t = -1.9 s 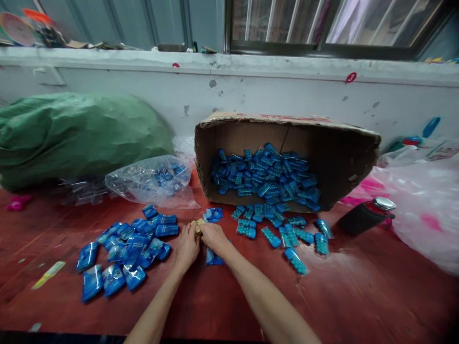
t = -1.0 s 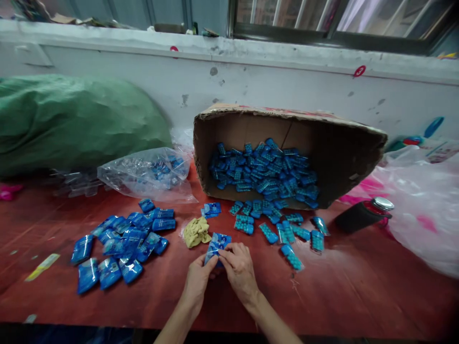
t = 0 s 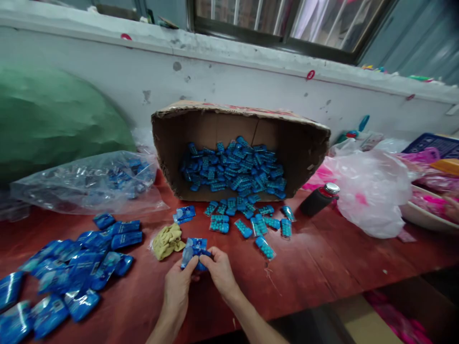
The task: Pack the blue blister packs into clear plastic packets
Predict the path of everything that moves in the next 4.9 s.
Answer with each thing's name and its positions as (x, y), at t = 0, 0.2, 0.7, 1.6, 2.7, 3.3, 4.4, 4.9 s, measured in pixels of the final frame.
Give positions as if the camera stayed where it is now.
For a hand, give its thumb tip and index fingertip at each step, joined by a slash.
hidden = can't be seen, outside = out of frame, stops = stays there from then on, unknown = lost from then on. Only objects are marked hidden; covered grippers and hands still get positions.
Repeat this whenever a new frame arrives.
blue printed plastic packet: (193, 256) (196, 256) (194, 261) (193, 259) (189, 263) (193, 264) (194, 268) (193, 269)
blue blister pack: (219, 227) (219, 227) (223, 230) (216, 244) (203, 270) (202, 274) (205, 272) (202, 279)
left hand: (201, 257)/(198, 258) (202, 257)/(202, 260) (194, 263)/(194, 270) (185, 263)/(186, 269) (190, 261)/(191, 267) (196, 268)/(202, 262) (202, 271)/(207, 267) (198, 275)/(207, 267)
right hand: (202, 256)/(202, 261) (206, 254)/(209, 265) (222, 232)/(222, 231) (215, 247)/(215, 243) (203, 273)/(202, 263) (210, 267)/(205, 253) (206, 282)/(204, 256) (203, 294)/(201, 256)

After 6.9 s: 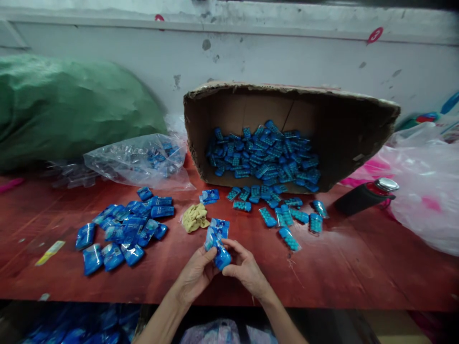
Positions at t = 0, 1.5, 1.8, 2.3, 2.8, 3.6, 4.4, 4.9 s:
blue printed plastic packet: (216, 246) (218, 249) (218, 250) (216, 253) (220, 259) (217, 253) stops
left hand: (218, 247)/(223, 244) (226, 255)/(229, 249) (227, 252)/(231, 248) (224, 251)/(230, 250) (225, 253)/(230, 254) (211, 238)/(215, 239) (220, 251)/(225, 245) (220, 245)/(225, 245)
right hand: (221, 274)/(221, 241) (225, 279)/(221, 242) (228, 274)/(223, 243) (228, 271)/(223, 246) (227, 244)/(230, 250) (221, 263)/(223, 248) (222, 276)/(223, 238) (228, 263)/(223, 239)

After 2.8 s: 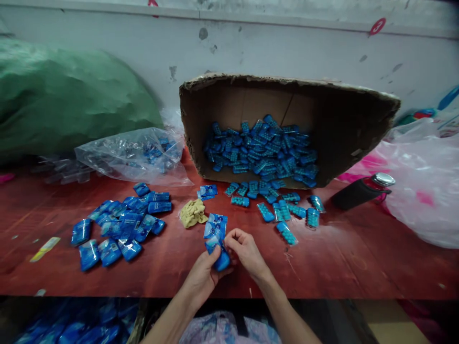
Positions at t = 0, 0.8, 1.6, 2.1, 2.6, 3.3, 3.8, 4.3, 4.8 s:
blue printed plastic packet: (217, 253) (215, 248) (219, 249) (218, 247) (126, 227) stops
blue blister pack: (220, 258) (217, 249) (221, 253) (220, 249) (126, 227) stops
left hand: (222, 247)/(227, 249) (209, 233)/(212, 233) (218, 245)/(223, 239) (217, 239)/(222, 239) (174, 212)/(169, 203) (197, 223)/(192, 211) (213, 233)/(212, 236) (213, 235)/(212, 239) (212, 231)/(210, 234)
right hand: (225, 238)/(228, 244) (218, 257)/(221, 242) (219, 270)/(221, 232) (225, 257)/(221, 234) (202, 224)/(203, 208) (220, 231)/(216, 231) (218, 232)/(214, 227) (219, 219)/(216, 224) (216, 231)/(214, 233)

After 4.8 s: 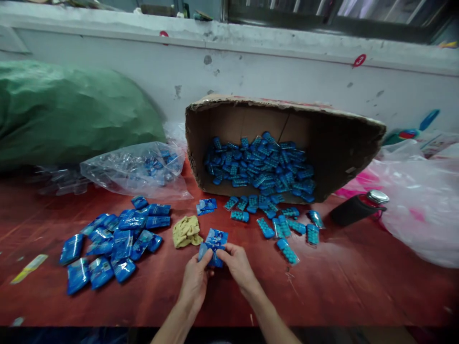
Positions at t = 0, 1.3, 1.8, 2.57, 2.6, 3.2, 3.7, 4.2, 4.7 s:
blue printed plastic packet: (209, 253) (215, 249) (214, 249) (216, 252) (216, 252) (220, 266) (223, 268) (154, 244) (136, 253)
blue blister pack: (240, 216) (235, 237) (232, 253) (231, 257) (229, 257) (224, 275) (227, 272) (154, 244) (136, 253)
left hand: (213, 249)/(211, 252) (206, 249)/(208, 256) (205, 249)/(208, 254) (210, 247)/(213, 250) (211, 247)/(214, 251) (217, 260)/(223, 253) (224, 264)/(230, 260) (145, 245)/(168, 234) (203, 252)/(203, 250)
right hand: (217, 249)/(215, 251) (236, 240)/(235, 234) (233, 256)/(233, 248) (229, 261)/(228, 251) (228, 263)/(226, 252) (223, 291)/(222, 246) (228, 286)/(225, 247) (231, 257)/(227, 246) (224, 241)/(223, 243)

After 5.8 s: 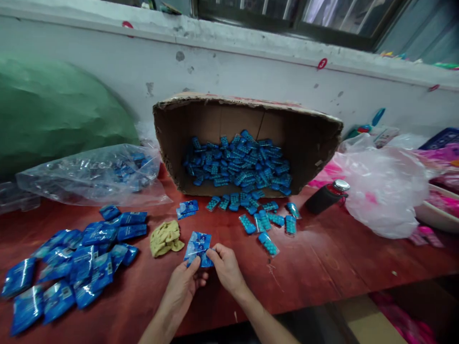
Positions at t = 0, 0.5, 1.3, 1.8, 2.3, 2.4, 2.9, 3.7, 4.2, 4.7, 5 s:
blue printed plastic packet: (197, 254) (198, 253) (196, 256) (195, 255) (191, 256) (193, 258) (194, 263) (201, 266) (204, 269) (204, 269) (149, 250)
blue blister pack: (247, 225) (230, 234) (214, 264) (215, 261) (206, 269) (207, 269) (204, 272) (208, 275) (208, 274) (207, 271) (149, 250)
left hand: (206, 257)/(205, 258) (195, 259)/(196, 265) (193, 255)/(195, 259) (197, 256)/(199, 260) (197, 258)/(201, 254) (200, 261)/(204, 256) (198, 263)/(202, 258) (204, 272)/(211, 262) (210, 271)/(216, 264) (209, 272)/(215, 268) (142, 255)/(161, 244)
right hand: (208, 250)/(209, 262) (233, 237)/(231, 228) (214, 271)/(207, 255) (212, 269)/(207, 255) (209, 277)/(209, 254) (209, 275)/(210, 257) (206, 284)/(208, 255) (208, 300)/(208, 250) (209, 298)/(206, 253) (211, 287)/(207, 255) (212, 272)/(208, 252)

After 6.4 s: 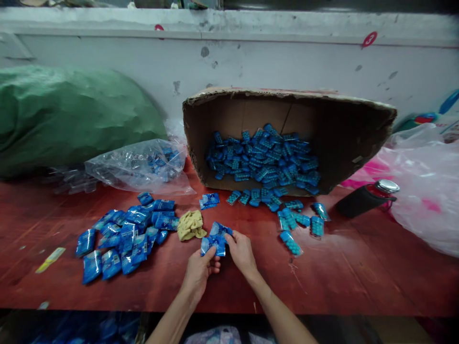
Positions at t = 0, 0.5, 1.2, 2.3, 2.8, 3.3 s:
blue printed plastic packet: (213, 246) (214, 246) (213, 253) hidden hidden (222, 243)
blue blister pack: (290, 243) (290, 243) (290, 243) (279, 230) (272, 238) (272, 238)
right hand: (228, 233)/(225, 242) (234, 235)/(233, 227) (229, 237)/(227, 238) (280, 216)/(277, 211) (243, 203)/(243, 194) (239, 216)/(239, 209)

